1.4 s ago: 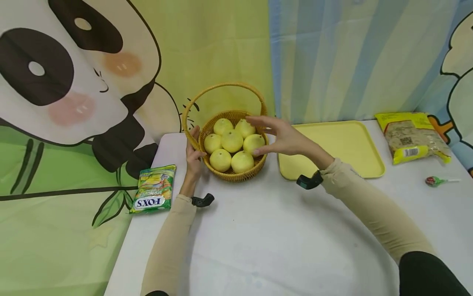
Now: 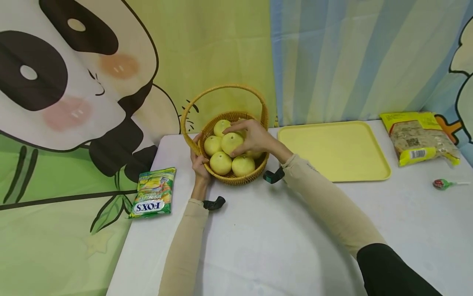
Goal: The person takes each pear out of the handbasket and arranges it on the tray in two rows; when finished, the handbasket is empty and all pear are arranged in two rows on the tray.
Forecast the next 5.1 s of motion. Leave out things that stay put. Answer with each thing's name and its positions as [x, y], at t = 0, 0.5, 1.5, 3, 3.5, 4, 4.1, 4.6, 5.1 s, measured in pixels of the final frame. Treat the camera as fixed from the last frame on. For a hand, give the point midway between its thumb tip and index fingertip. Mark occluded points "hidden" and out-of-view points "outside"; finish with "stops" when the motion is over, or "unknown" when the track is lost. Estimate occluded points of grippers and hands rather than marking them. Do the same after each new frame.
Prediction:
pale yellow pear: [232, 144] [268, 128] [294, 128] stops
pale yellow pear: [254, 153] [254, 153] [254, 153] [254, 153] [254, 153] [249, 147] [249, 146] [250, 146] [257, 142]
right hand: [225, 143] [261, 126] [287, 124] [271, 122] [246, 141] [243, 147] [243, 146] [246, 148] [251, 144]

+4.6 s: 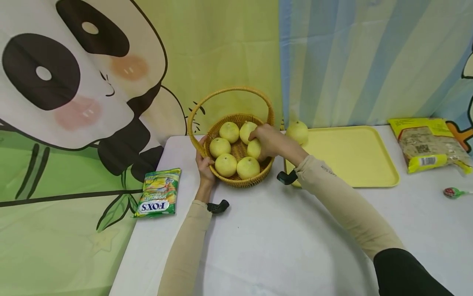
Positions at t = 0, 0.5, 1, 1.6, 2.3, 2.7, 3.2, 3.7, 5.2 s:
pale yellow pear: [256, 149] [262, 145] [293, 132] [323, 125] [320, 132] stops
right hand: [252, 150] [256, 146] [287, 130] [318, 122] [314, 129] [314, 130] [311, 126] [279, 131] [242, 133]

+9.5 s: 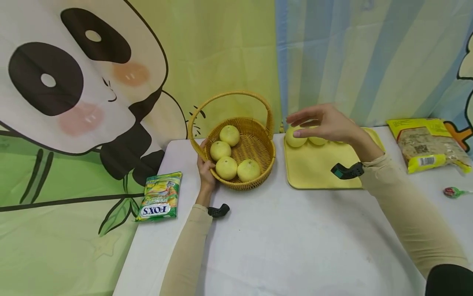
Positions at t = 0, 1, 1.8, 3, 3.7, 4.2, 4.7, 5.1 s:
pale yellow pear: [248, 170] [248, 170] [249, 171] [290, 140] [371, 116] [376, 124] [369, 130] [369, 130]
right hand: [291, 127] [240, 155] [241, 169] [284, 133] [371, 105] [377, 113] [367, 120] [365, 123]

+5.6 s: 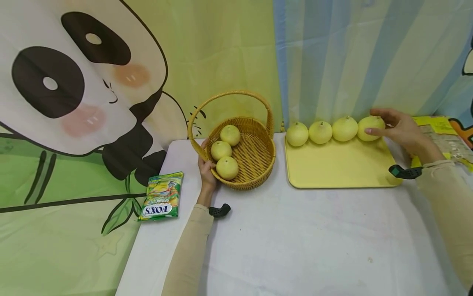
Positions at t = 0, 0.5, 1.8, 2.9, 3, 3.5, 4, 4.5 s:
pale yellow pear: [227, 168] [227, 168] [227, 168] [238, 164] [243, 160] [279, 146] [300, 148] [297, 153]
right hand: [370, 118] [335, 109] [224, 162] [233, 163] [238, 159] [277, 142] [298, 143] [297, 147]

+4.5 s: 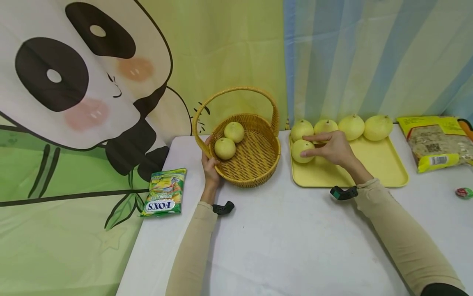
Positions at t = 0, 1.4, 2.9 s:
pale yellow pear: [225, 148] [225, 148] [239, 154]
right hand: [302, 146] [235, 138] [231, 157]

